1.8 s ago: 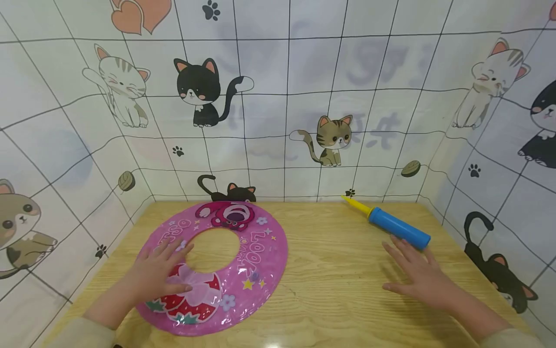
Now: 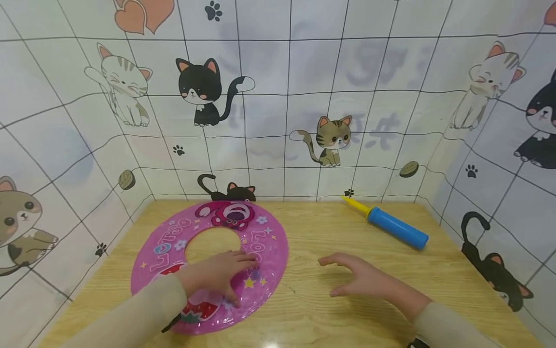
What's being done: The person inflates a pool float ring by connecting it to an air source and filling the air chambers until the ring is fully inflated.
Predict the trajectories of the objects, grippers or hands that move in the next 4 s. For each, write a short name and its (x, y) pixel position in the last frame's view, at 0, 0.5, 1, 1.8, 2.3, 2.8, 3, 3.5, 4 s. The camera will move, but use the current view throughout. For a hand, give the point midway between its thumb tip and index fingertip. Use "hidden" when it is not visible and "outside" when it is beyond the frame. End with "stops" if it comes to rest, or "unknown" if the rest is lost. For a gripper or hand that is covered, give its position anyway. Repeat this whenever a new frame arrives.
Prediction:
pink inflatable swim ring: (211, 262) (227, 262) (245, 261) (248, 261) hidden hidden hidden (248, 261) (248, 261)
left hand: (255, 284) (270, 287) (287, 289) (292, 279) unknown
right hand: (328, 276) (321, 280) (316, 284) (305, 281) (299, 284) (300, 283) stops

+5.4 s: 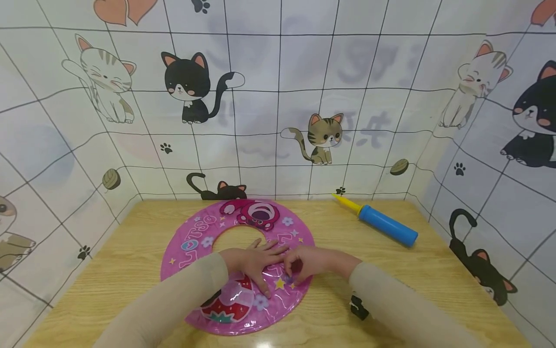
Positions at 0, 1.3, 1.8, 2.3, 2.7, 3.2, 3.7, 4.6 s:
right hand: (295, 282) (302, 287) (312, 278) (349, 259) (374, 250) (394, 243) (404, 238) (400, 249)

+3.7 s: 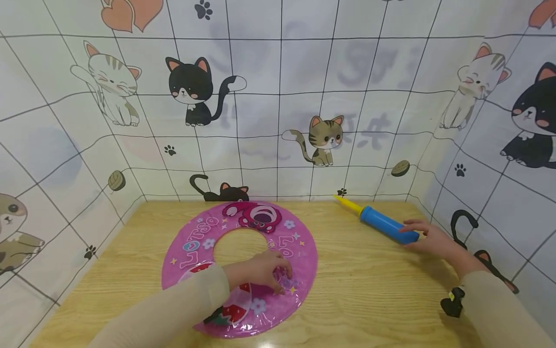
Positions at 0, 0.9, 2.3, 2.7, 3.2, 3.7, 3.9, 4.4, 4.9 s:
blue hand pump with yellow nozzle: (381, 222) (379, 225) (367, 235) (368, 237) (369, 241) (371, 246) (372, 248) (380, 249) (392, 252)
right hand: (405, 239) (401, 250) (388, 259) (386, 264) (389, 267) (393, 267) (395, 267) (407, 262) (426, 261)

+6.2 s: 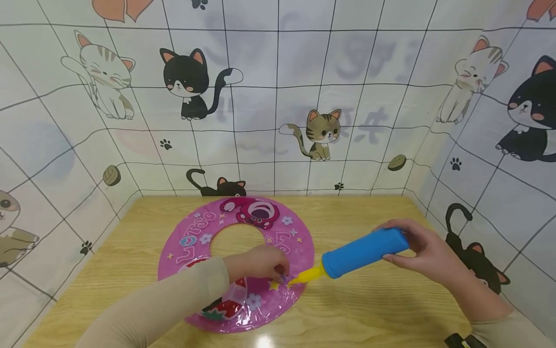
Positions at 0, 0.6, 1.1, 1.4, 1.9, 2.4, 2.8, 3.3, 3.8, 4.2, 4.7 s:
blue hand pump with yellow nozzle: (356, 255) (352, 255) (349, 252) (344, 248) (338, 243) (333, 240) (323, 235) (321, 235) (336, 252) (345, 261) (342, 260)
right hand: (388, 243) (384, 244) (376, 240) (369, 235) (365, 228) (358, 222) (342, 215) (338, 218) (365, 241) (379, 256) (374, 255)

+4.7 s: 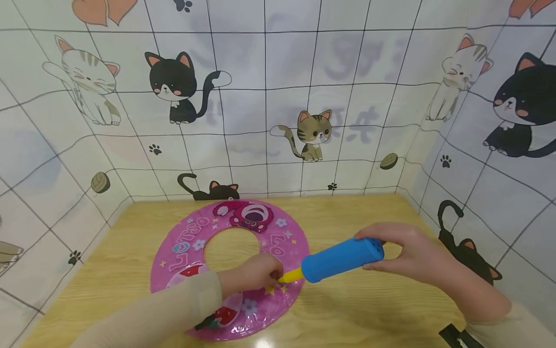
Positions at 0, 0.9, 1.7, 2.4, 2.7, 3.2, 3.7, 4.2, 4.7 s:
pink inflatable swim ring: (231, 264) (231, 264) (226, 261) (219, 260) (215, 260) (209, 263) (210, 262) (221, 261) (226, 261)
blue hand pump with yellow nozzle: (334, 262) (350, 278) (342, 281) (333, 278) (326, 277) (317, 278) (323, 274) (342, 269) (348, 269)
left hand: (285, 286) (284, 282) (273, 278) (261, 271) (260, 273) (283, 281) (299, 276) (277, 266) (222, 265)
right hand: (365, 256) (386, 280) (377, 282) (368, 282) (362, 282) (352, 279) (358, 273) (378, 269) (385, 269)

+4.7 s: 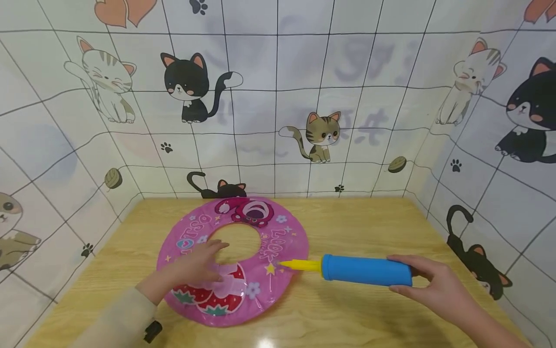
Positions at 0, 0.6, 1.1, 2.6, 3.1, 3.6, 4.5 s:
pink inflatable swim ring: (234, 258) (228, 260) (216, 269) (199, 269) (196, 270) (193, 269) (185, 264)
blue hand pump with yellow nozzle: (354, 270) (353, 266) (345, 266) (322, 261) (320, 258) (336, 260) (361, 260)
left hand: (229, 262) (206, 281) (189, 295) (285, 269) (294, 266) (288, 269) (277, 269)
right hand: (392, 271) (389, 265) (381, 264) (357, 258) (355, 252) (376, 256) (419, 258)

